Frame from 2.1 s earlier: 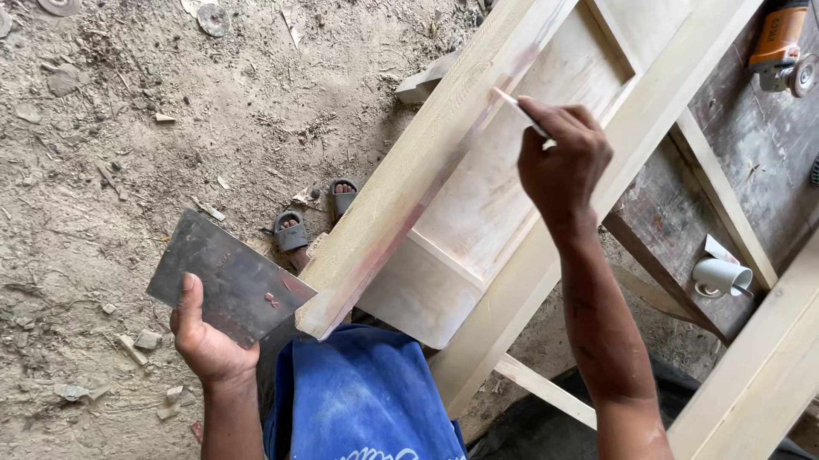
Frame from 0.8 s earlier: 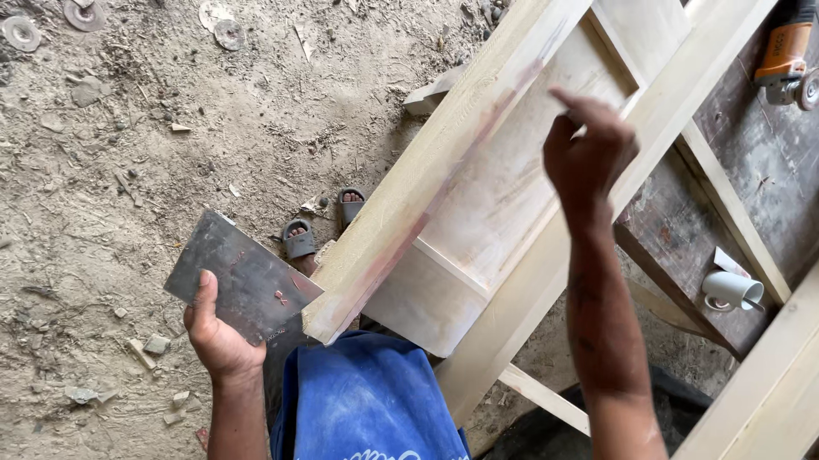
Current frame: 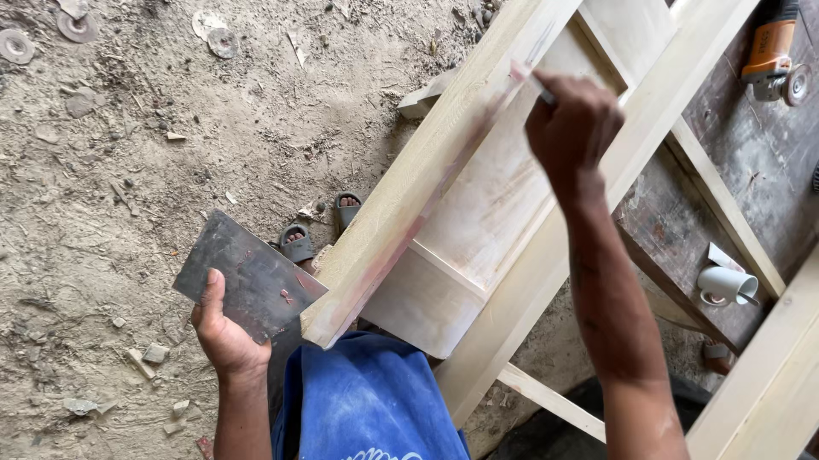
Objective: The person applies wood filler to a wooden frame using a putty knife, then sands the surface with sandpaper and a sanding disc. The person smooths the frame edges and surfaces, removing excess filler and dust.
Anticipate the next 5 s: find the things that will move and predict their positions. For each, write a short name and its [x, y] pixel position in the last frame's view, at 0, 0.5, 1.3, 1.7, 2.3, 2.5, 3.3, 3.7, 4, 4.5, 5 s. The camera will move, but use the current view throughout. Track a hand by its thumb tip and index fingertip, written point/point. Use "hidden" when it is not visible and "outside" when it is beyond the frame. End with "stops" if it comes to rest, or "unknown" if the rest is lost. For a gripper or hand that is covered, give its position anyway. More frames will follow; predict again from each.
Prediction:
large metal scraper plate: [248, 276] [238, 292] [226, 361] [265, 373] [289, 347] [298, 362] [238, 361] [253, 401] [239, 393] [246, 360] [220, 354]
small metal putty scraper: [535, 83] [478, 209] [342, 443] [422, 393] [370, 415] [363, 395] [358, 456] [378, 399] [403, 404] [410, 346] [476, 195]
left hand: [214, 274]/[224, 252] [194, 293]/[212, 274] [182, 391]/[200, 349] [239, 391]/[246, 403] [271, 349]/[293, 374] [284, 367]/[300, 378] [199, 376]/[241, 405] [207, 418]/[238, 436] [220, 413]/[249, 445] [220, 372]/[257, 399] [194, 363]/[230, 375]
right hand: [559, 75]/[537, 81] [484, 200]/[471, 204] outside [429, 379]/[416, 381] [383, 402]/[367, 409] [383, 390]/[364, 393] outside/[364, 451] [383, 407]/[364, 406] [417, 400]/[395, 407] [426, 337]/[398, 341] [495, 186]/[477, 186]

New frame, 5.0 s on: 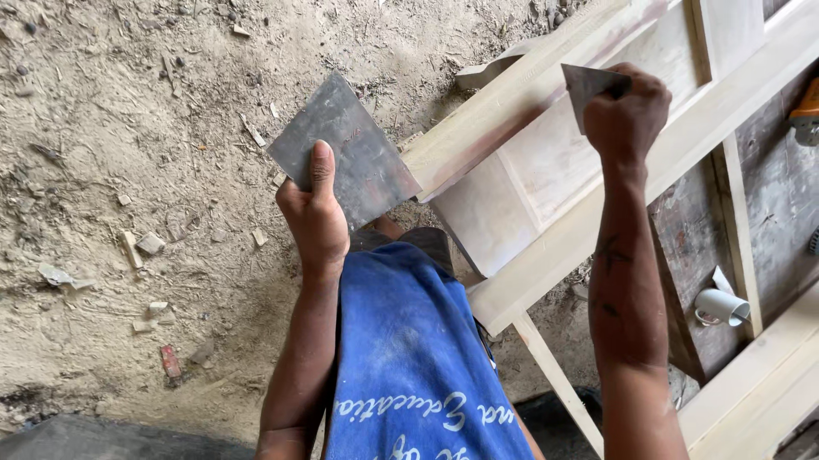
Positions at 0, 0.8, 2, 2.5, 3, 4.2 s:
large metal scraper plate: [343, 151] [302, 141] [287, 132] [289, 132] [341, 146] [526, 320]
small metal putty scraper: [591, 93] [552, 94] [507, 125] [496, 140] [525, 214] [595, 432]
left hand: [321, 148]/[341, 178] [277, 134]/[299, 142] [261, 125]/[286, 141] [266, 129]/[289, 135] [312, 147]/[330, 137] [511, 343]/[510, 322]
right hand: [614, 86]/[596, 85] [560, 110]/[557, 86] [511, 149]/[519, 111] [503, 168]/[506, 124] [527, 230]/[527, 208] [597, 427]/[606, 425]

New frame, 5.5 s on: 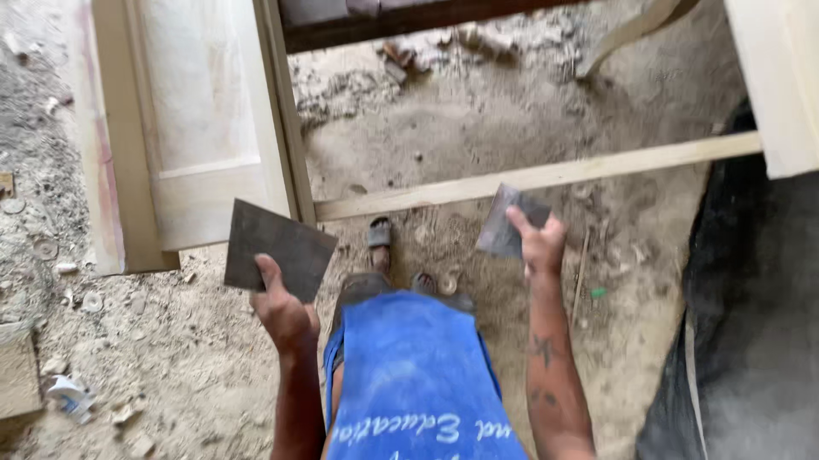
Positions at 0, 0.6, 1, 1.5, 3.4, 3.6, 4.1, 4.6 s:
large metal scraper plate: [279, 249] [283, 194] [329, 232] [366, 279] [352, 290] [328, 263] [322, 279] [347, 325]
small metal putty scraper: [511, 222] [487, 200] [487, 252] [414, 322] [406, 345] [373, 381] [363, 370] [376, 333]
left hand: [261, 262]/[281, 271] [263, 190]/[278, 194] [323, 243]/[332, 242] [358, 323]/[385, 300] [392, 341]/[381, 278] [320, 321]/[335, 265] [322, 333]/[329, 273] [321, 369]/[298, 280]
right hand: [510, 210]/[516, 210] [487, 189]/[499, 193] [483, 248]/[486, 251] [408, 333]/[418, 317] [396, 350]/[394, 343] [390, 357]/[389, 354] [376, 339]/[379, 330] [365, 358]/[365, 356]

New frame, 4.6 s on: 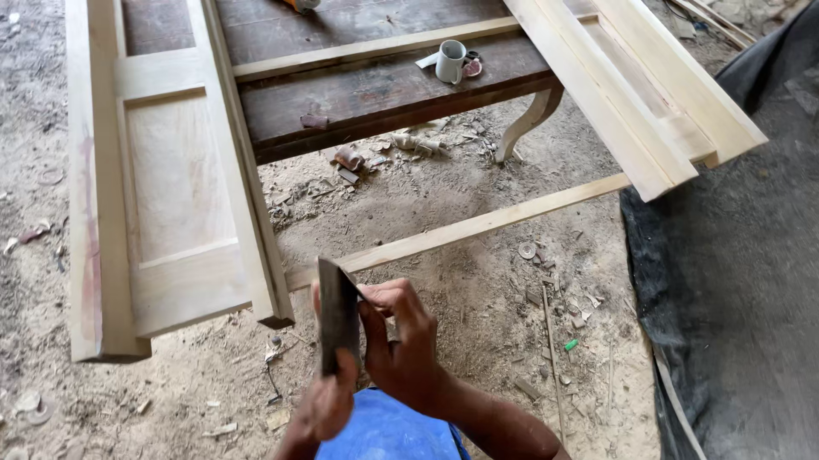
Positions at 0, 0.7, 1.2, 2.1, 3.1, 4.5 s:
large metal scraper plate: [338, 314] [285, 309] [222, 326] [216, 355] [319, 374] [372, 330]
small metal putty scraper: [363, 298] [335, 374] [255, 420] [252, 335] [360, 299] [404, 281]
left hand: [320, 349]/[294, 286] [307, 359]/[268, 309] [219, 380]/[184, 322] [177, 401]/[153, 350] [310, 385]/[307, 367] [353, 347]/[360, 321]
right hand: [356, 321]/[357, 317] [345, 353]/[339, 344] [270, 380]/[265, 373] [256, 341]/[258, 340] [357, 278]/[365, 271] [408, 260]/[412, 268]

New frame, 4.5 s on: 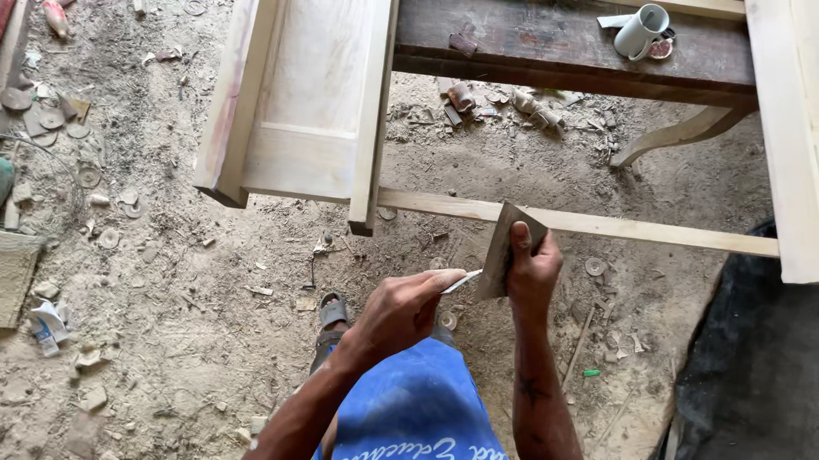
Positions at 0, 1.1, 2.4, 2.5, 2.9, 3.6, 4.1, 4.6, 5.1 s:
large metal scraper plate: [458, 282] [492, 244] [519, 58] [526, 35] [540, 23] stops
small metal putty scraper: [508, 250] [594, 251] outside outside hidden hidden hidden hidden hidden
round reddish sanding disc: [660, 49] [660, 49] [660, 49] [660, 49] [660, 49] [664, 47] [555, 139] [565, 148] [436, 329]
left hand: [441, 291]/[460, 272] [501, 240]/[515, 227] [535, 38]/[531, 49] [543, 31]/[540, 40] [509, 135]/[512, 141] [484, 165]/[499, 182] [541, 141]/[529, 147] [570, 140]/[552, 150] [425, 322]/[428, 324]
right hand: [522, 233]/[515, 241] [588, 243]/[596, 246] [589, 120]/[579, 127] [596, 137]/[586, 144] [614, 114]/[608, 119] [669, 28]/[677, 35] [560, 115]/[551, 124] [559, 130]/[552, 143] [425, 315]/[426, 317]

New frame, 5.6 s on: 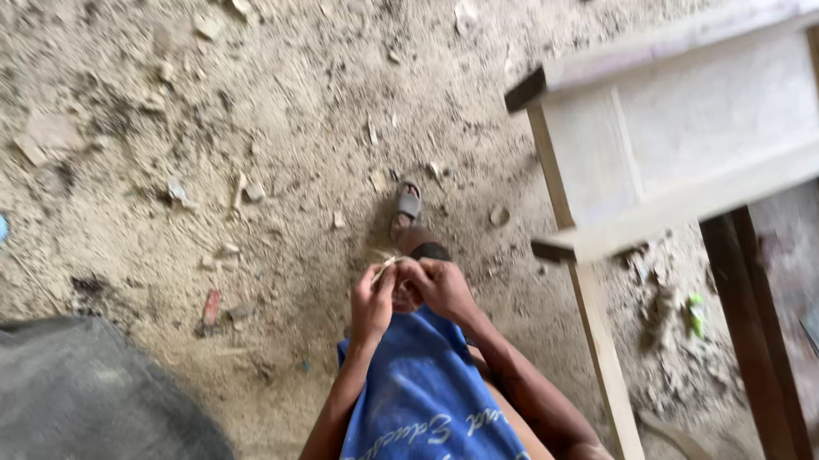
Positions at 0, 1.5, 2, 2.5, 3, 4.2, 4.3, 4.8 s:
round reddish sanding disc: [401, 281] outside outside outside outside outside outside outside
left hand: [389, 266]/[395, 268] outside outside outside outside outside outside outside
right hand: [407, 269]/[405, 275] outside outside outside outside outside outside outside

